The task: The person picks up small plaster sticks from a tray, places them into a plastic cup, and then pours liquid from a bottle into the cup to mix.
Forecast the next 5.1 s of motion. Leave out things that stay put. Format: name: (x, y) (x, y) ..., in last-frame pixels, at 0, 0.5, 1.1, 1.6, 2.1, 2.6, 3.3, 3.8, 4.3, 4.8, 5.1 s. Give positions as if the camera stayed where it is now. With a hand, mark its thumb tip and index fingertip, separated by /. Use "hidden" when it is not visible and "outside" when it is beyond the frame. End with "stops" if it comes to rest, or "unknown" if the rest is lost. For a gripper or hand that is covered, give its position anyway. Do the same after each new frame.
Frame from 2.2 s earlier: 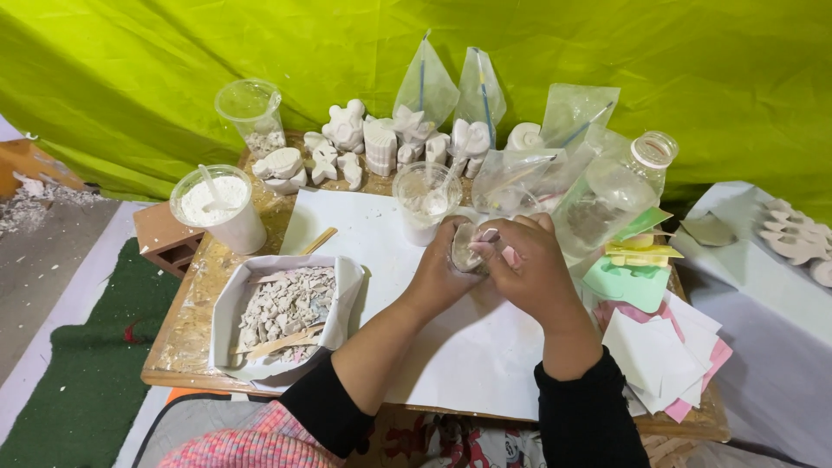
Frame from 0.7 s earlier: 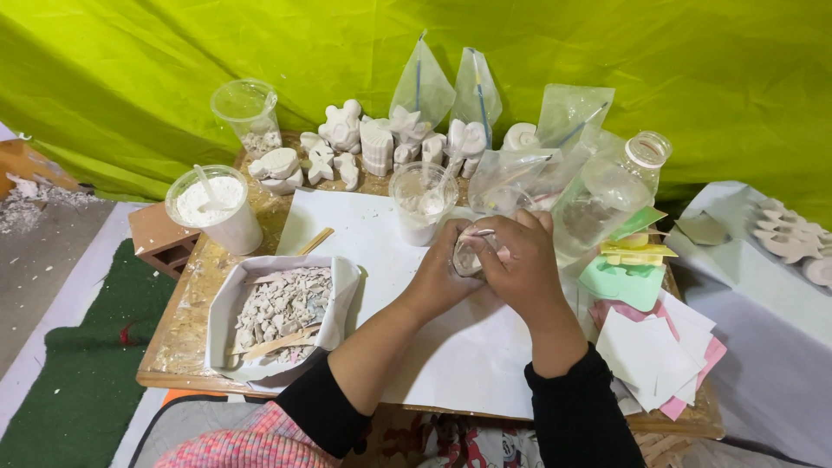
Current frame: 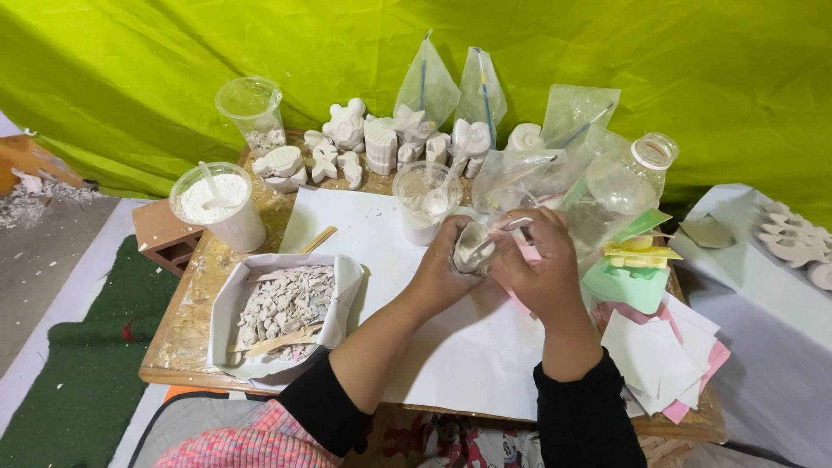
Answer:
left hand: (485, 270)/(475, 225) (484, 268)/(477, 223) (494, 279)/(486, 224) (495, 280)/(487, 226) (489, 270)/(478, 216) (493, 279)/(487, 229) (497, 276)/(490, 239) (490, 273)/(485, 230) (496, 276)/(490, 231) (490, 270)/(480, 227) (491, 274)/(486, 233)

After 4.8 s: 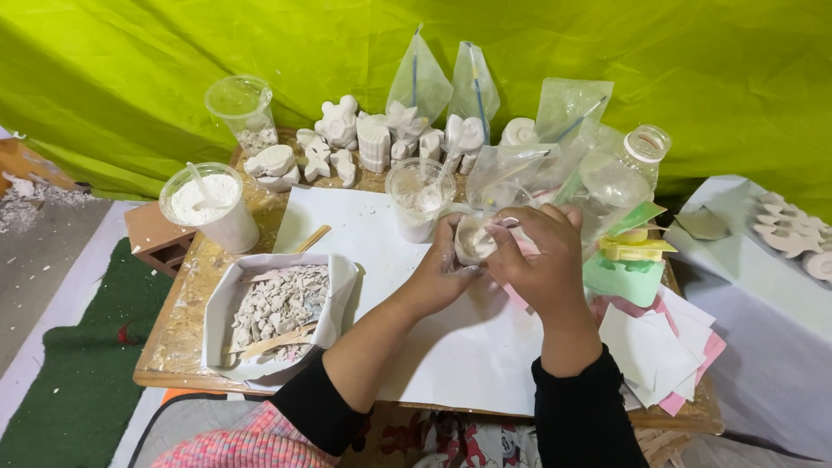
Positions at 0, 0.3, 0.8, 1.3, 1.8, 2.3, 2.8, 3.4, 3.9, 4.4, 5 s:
plaster-coated plastic spoon: (491, 231) (480, 237) (481, 235) (478, 235) (482, 236) (488, 238) (484, 236) (485, 231) (490, 232) (479, 235) (475, 239)
right hand: (488, 223)/(493, 222) (474, 235)/(476, 235) (477, 228)/(476, 227) (471, 235)/(473, 234) (471, 240)/(477, 238) (482, 236)/(485, 236) (481, 233)/(485, 233) (481, 228)/(484, 225) (491, 224)/(496, 223) (479, 232)/(480, 228) (463, 243)/(468, 242)

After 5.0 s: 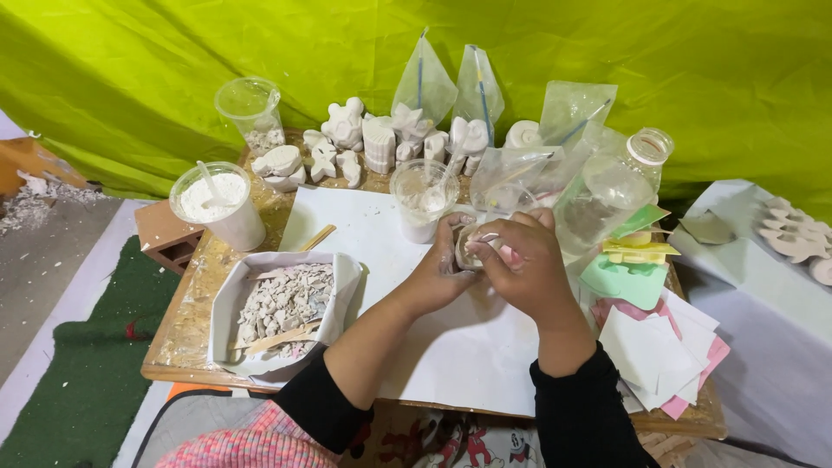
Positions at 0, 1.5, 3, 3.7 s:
right hand: (468, 244)/(473, 243) (486, 228)/(488, 228) (484, 232)/(484, 230) (488, 236)/(487, 238)

